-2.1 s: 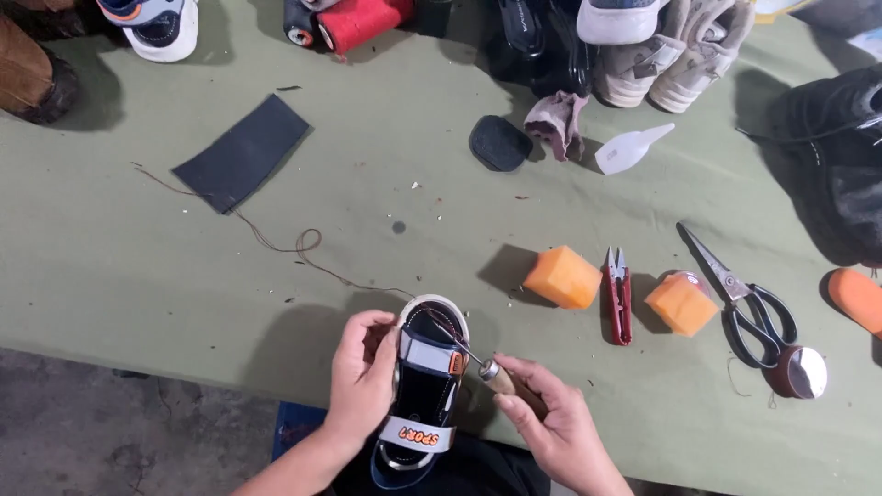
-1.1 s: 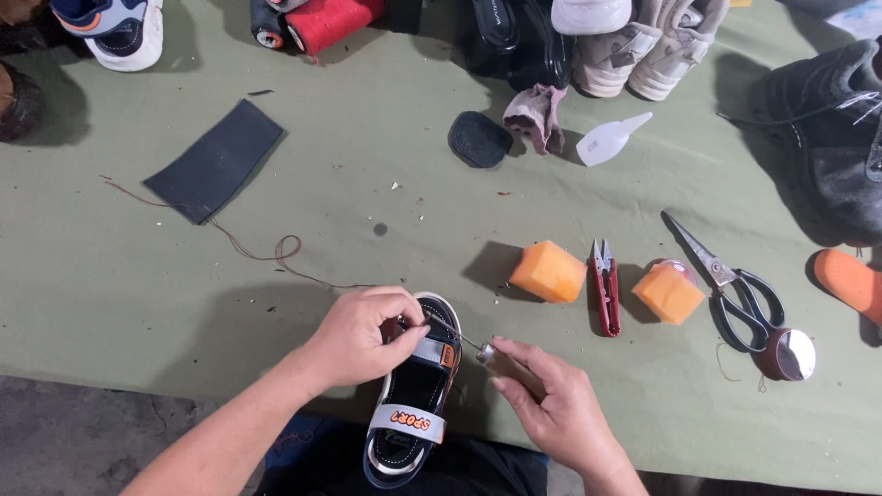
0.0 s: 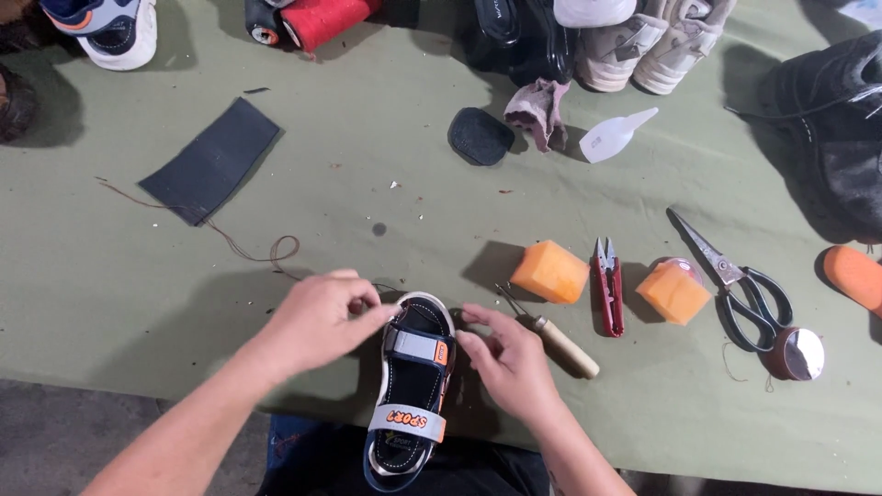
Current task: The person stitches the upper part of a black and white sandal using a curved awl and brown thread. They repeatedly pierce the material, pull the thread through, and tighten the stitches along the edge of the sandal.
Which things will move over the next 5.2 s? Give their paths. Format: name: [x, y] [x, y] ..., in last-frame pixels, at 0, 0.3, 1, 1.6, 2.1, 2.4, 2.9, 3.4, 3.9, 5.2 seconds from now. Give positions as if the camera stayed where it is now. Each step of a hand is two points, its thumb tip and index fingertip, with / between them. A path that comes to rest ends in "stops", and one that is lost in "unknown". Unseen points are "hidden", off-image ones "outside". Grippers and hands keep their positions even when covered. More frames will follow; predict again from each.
left hand: [398, 309]/[377, 324] [401, 319]/[368, 340] [397, 295]/[388, 306] [398, 312]/[429, 320] [405, 319]/[426, 323] [414, 315]/[411, 326] [411, 317]/[417, 321] [412, 326]/[412, 323] [415, 313]/[412, 313] [476, 336]/[489, 341]
right hand: [462, 335]/[463, 311] [447, 334]/[448, 300] [453, 344]/[443, 301] [459, 371]/[448, 323] [453, 351]/[448, 352] [452, 351]/[449, 351] [453, 344]/[446, 341] [453, 342]/[455, 348] [463, 323]/[455, 321] [449, 362]/[442, 319]

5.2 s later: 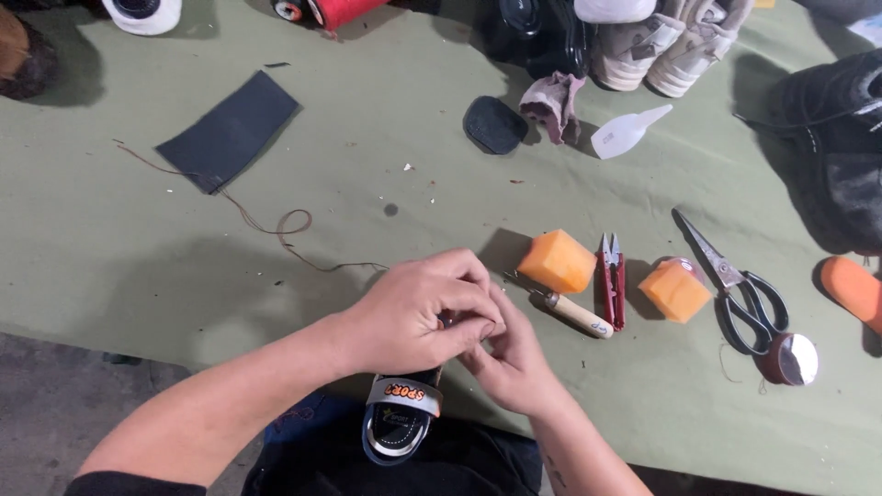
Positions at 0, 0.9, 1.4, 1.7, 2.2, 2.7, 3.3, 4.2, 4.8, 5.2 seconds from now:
black and white sandal with SPORT strap: [408, 380] [408, 380] [408, 380] [408, 380] [408, 380] [408, 378] [398, 377] [391, 372] [388, 382] [387, 382]
long brown thread: [288, 236] [293, 250] [342, 255] [304, 236] [298, 235] [292, 229] [298, 211] [299, 210] [302, 215] [303, 216]
left hand: [487, 322]/[500, 328] [394, 287]/[394, 302] [338, 257]/[340, 265] [261, 216]/[263, 226] [385, 276]/[354, 298] [425, 280]/[396, 300] [412, 268]/[411, 282] [388, 263]/[402, 278] [384, 246]/[397, 260] [369, 244]/[384, 258]
right hand: [461, 347]/[453, 307] [485, 349]/[484, 364] [452, 359]/[454, 375] [446, 366]/[449, 382] [521, 355]/[526, 348] [424, 354]/[447, 288] [423, 358]/[440, 292] [452, 345]/[454, 349] [422, 375]/[429, 397] [420, 373]/[427, 396]

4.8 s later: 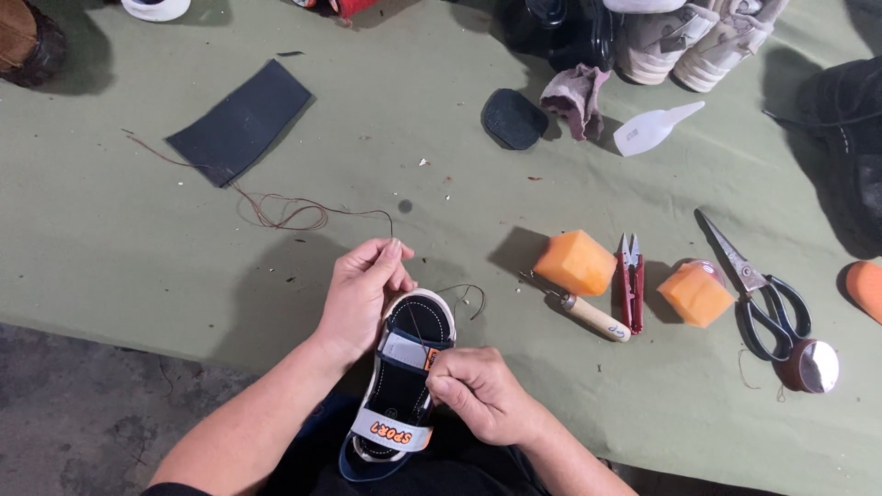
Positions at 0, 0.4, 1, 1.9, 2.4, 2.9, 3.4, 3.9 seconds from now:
black and white sandal with SPORT strap: [401, 383] [400, 383] [425, 373] [441, 376] [441, 376] [450, 372] [439, 379] [436, 387]
awl with wooden handle: [579, 307] [579, 307] [579, 307] [579, 307] [579, 307] [630, 313] [579, 359] [498, 343]
long brown thread: [316, 211] [317, 212] [317, 209] [314, 242] [315, 238] [322, 235] stops
left hand: [398, 244]/[411, 259] [383, 242]/[398, 256] [372, 232]/[388, 241] [184, 167]/[178, 151] [395, 295]/[389, 280] [462, 294]/[426, 298] [431, 304]/[438, 293] [416, 309]/[408, 333]
right hand: [437, 379]/[442, 401] [434, 377]/[440, 399] [468, 342]/[460, 366] [486, 352]/[483, 380] [709, 367]/[705, 367] [596, 327]/[611, 306] [539, 383]/[536, 372] [494, 383]/[493, 338]

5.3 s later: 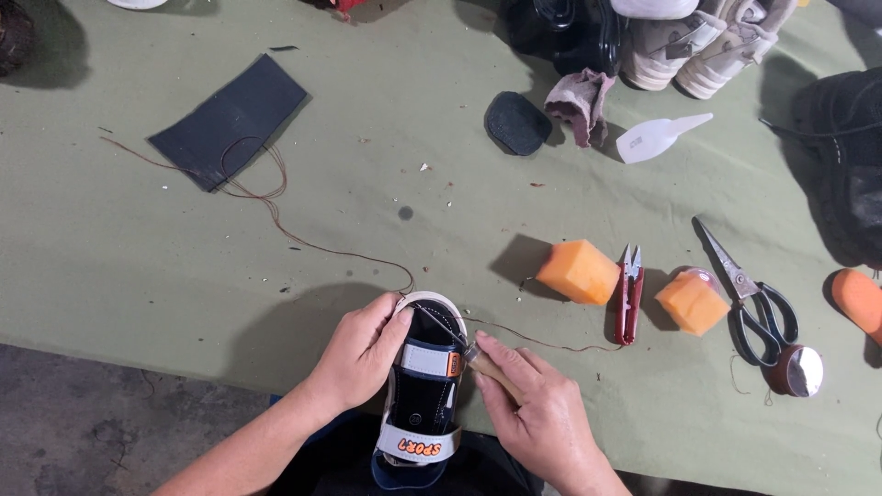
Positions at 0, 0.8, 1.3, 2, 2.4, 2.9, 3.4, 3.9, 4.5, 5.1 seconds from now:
black and white sandal with SPORT strap: [422, 391] [422, 397] [425, 400] [431, 411] [434, 423] [440, 431] [440, 430] [440, 427] [433, 425] [430, 412]
awl with wooden handle: [478, 360] [475, 365] [471, 359] [474, 370] [492, 374] [500, 383] [500, 384] [501, 383] [492, 398] [481, 383]
left hand: [407, 310]/[402, 336] [410, 321]/[393, 340] [412, 333]/[392, 343] [421, 355]/[401, 367] [453, 391]/[426, 364] [472, 415]/[440, 381] [470, 413]/[440, 384] [458, 397]/[430, 383] [432, 369]/[451, 341] [415, 339]/[436, 342]
right hand: [483, 376]/[478, 341] [481, 387]/[471, 344] [479, 381]/[459, 343] [487, 390]/[474, 357] [500, 395]/[497, 365] [503, 404]/[496, 370] [501, 404]/[496, 369] [500, 401]/[496, 363] [483, 418]/[497, 379] [481, 398]/[477, 363]

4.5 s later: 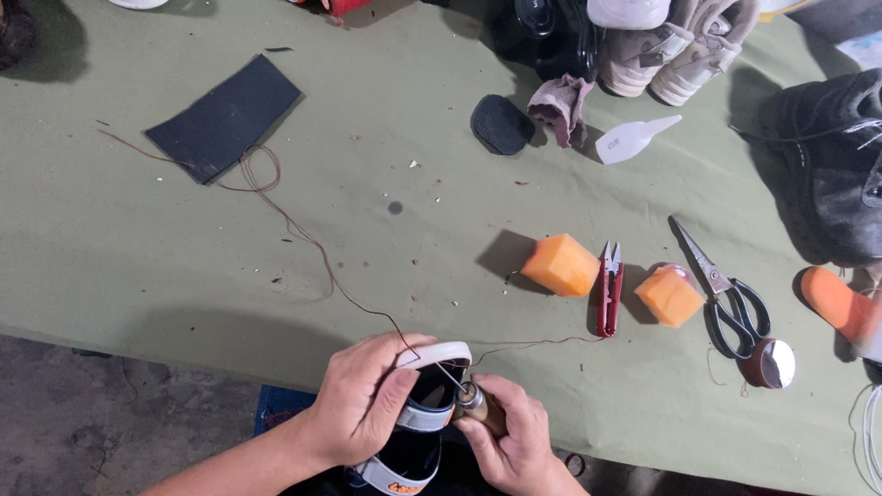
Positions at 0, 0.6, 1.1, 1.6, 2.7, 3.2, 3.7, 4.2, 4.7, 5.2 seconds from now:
black and white sandal with SPORT strap: [412, 424] [411, 414] [406, 402] [406, 405] [405, 399] [407, 395] [407, 393] [412, 390] [409, 389] [404, 397]
awl with wooden handle: [471, 397] [461, 383] [448, 368] [452, 361] [445, 350] [457, 351] [459, 350] [464, 349] [462, 353] [455, 368]
long brown thread: [318, 247] [318, 247] [318, 247] [318, 247] [318, 247] [301, 236] [303, 233] [319, 235] stops
left hand: [411, 367]/[431, 341] [396, 340]/[417, 344] [391, 330]/[402, 336] [397, 341]/[400, 342] [394, 335]/[410, 321] [411, 274]/[417, 284] [422, 270]/[422, 283] [372, 260]/[365, 273] [439, 326]/[445, 325] [423, 338]/[433, 336]
right hand: [464, 419]/[478, 380] [462, 400]/[459, 365] [462, 374]/[441, 352] [457, 368]/[442, 353] [452, 367]/[439, 344] [460, 368]/[449, 344] [462, 369]/[450, 344] [466, 369]/[456, 343] [461, 375]/[468, 330] [466, 385]/[455, 345]

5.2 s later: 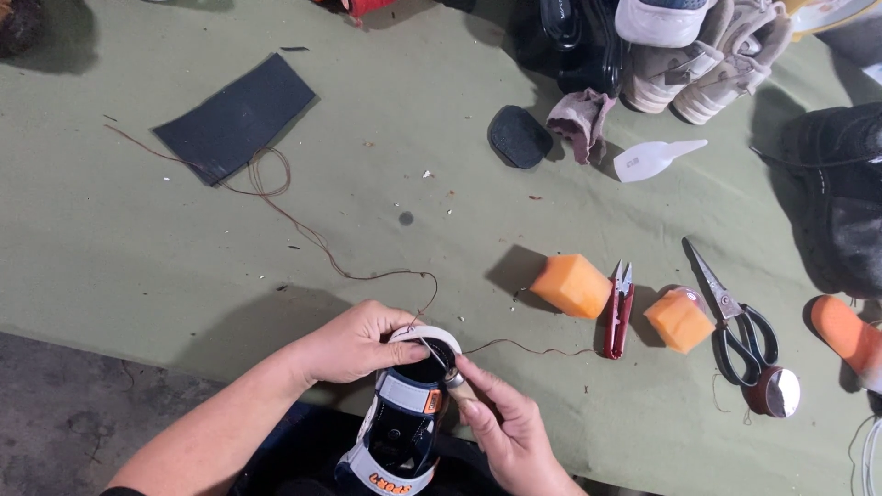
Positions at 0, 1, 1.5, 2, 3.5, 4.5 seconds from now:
black and white sandal with SPORT strap: [404, 413] [404, 413] [406, 413] [386, 394] [398, 407] [396, 401]
awl with wooden handle: [458, 386] [460, 399] [467, 391] [486, 406] [490, 405] [497, 397]
long brown thread: [336, 266] [340, 268] [344, 270] [340, 266] [381, 291] [379, 290]
left hand: [427, 354]/[436, 351] [422, 358]/[434, 350] [427, 357]/[438, 351] [399, 324]/[411, 323] [433, 341]/[433, 349] [414, 330]/[443, 348]
right hand: [468, 404]/[459, 361] [470, 420]/[464, 377] [465, 414]/[466, 388] [497, 431]/[494, 387] [503, 426]/[486, 385] [502, 419]/[495, 380]

